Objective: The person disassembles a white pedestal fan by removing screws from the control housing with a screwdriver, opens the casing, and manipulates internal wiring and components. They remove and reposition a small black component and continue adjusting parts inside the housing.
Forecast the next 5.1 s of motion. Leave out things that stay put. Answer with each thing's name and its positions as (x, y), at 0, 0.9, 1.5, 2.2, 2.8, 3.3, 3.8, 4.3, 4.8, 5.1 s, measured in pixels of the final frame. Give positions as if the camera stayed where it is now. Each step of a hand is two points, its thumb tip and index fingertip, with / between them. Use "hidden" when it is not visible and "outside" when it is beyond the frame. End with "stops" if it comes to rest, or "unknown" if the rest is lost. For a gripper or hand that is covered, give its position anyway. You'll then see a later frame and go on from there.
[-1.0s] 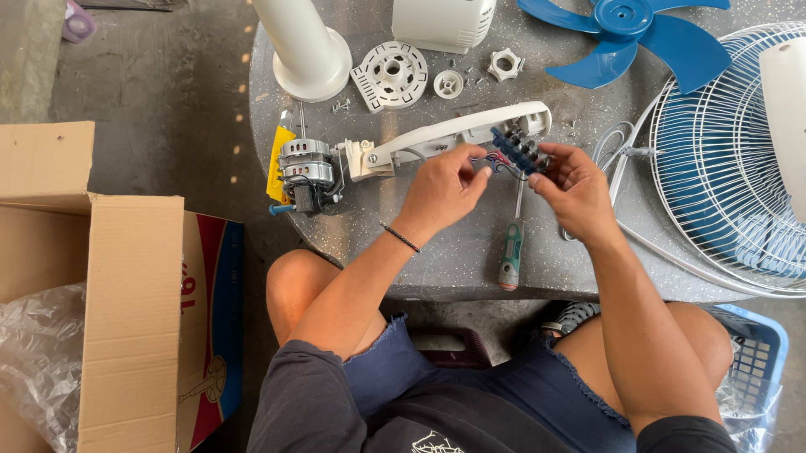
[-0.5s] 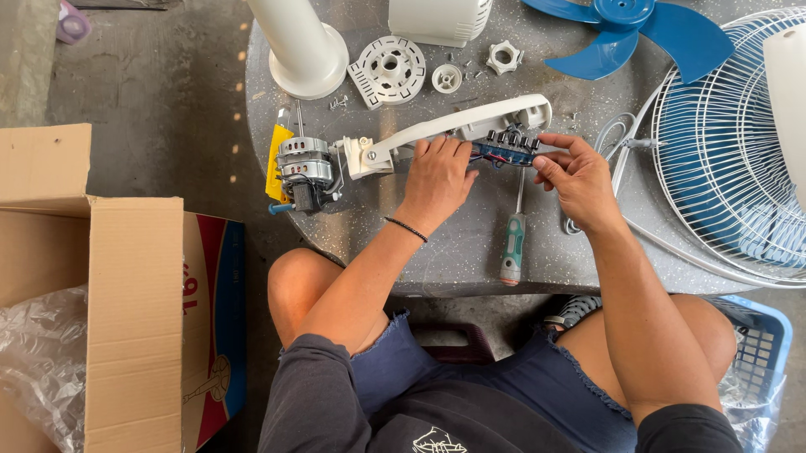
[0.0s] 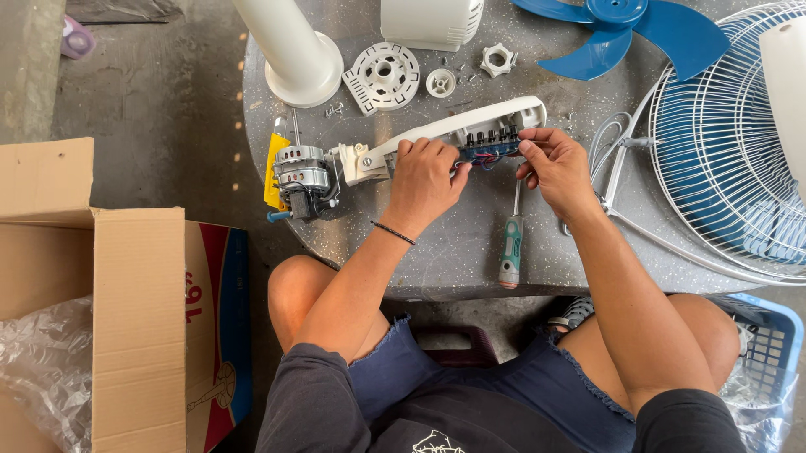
black and blue push-button switch block: (491, 146) (485, 140) (490, 133) (482, 132) (485, 131) (485, 132) (483, 130) stops
left hand: (463, 166)/(454, 162) (445, 145)/(450, 123) (447, 144)/(442, 146) (448, 137)/(447, 138) (448, 139)/(445, 142) (448, 138)/(443, 143) (453, 145)/(443, 113) (448, 141)/(446, 117) (447, 134)/(446, 118) (450, 134)/(450, 116)
right hand: (524, 144)/(522, 136) (522, 128)/(510, 124) (527, 136)/(533, 126) (514, 126)/(517, 121) (497, 156)/(500, 143) (495, 156)/(500, 135) (495, 152)/(497, 136) (491, 154)/(496, 134) (505, 150)/(505, 130) (565, 152)/(564, 138)

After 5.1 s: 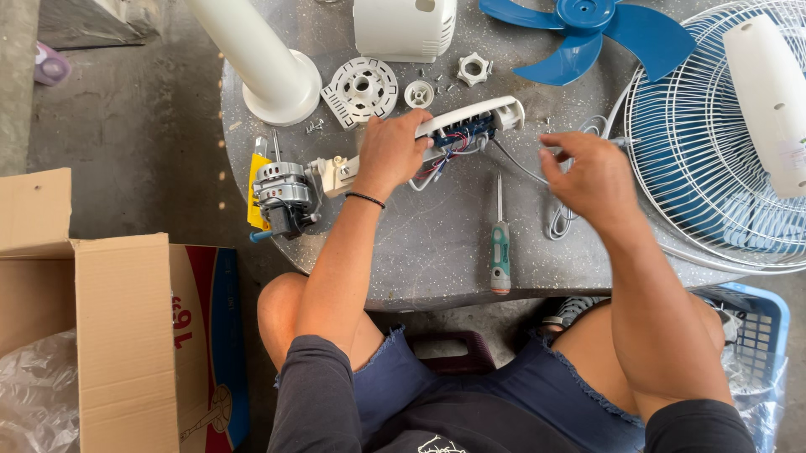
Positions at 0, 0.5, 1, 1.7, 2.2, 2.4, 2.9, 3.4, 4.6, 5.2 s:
black and blue push-button switch block: (462, 130) (462, 134) (460, 138) (458, 140) (461, 146) stops
white fan control housing with motor: (417, 136) (414, 139) (413, 141) (415, 145) (422, 151) (422, 151) (422, 151) (422, 151) (422, 151) (420, 135)
green-handled screwdriver: (500, 238) (500, 238) (500, 238) (500, 238) (500, 238) (500, 238) (504, 240) (488, 326) (467, 306) (529, 263)
small silver screw: hidden hidden hidden hidden (517, 224) (525, 238) (485, 245) (434, 280) (420, 246) (506, 196)
left hand: (432, 142)/(430, 124) (431, 147)/(432, 127) (430, 153)/(429, 126) (409, 152)/(403, 139) (511, 231)/(527, 231) (511, 241)/(525, 238) (473, 243)/(480, 240) (425, 281)/(431, 278) (402, 285)/(411, 275) (394, 189)/(390, 164)
right hand: (544, 154)/(543, 140) (571, 137)/(574, 129) (568, 142)/(570, 135) (538, 134)/(546, 131) (518, 232)/(523, 221) (527, 246)/(531, 235) (487, 283)/(524, 246) (504, 370)/(504, 334) (475, 346)/(472, 311) (533, 308)/(535, 275)

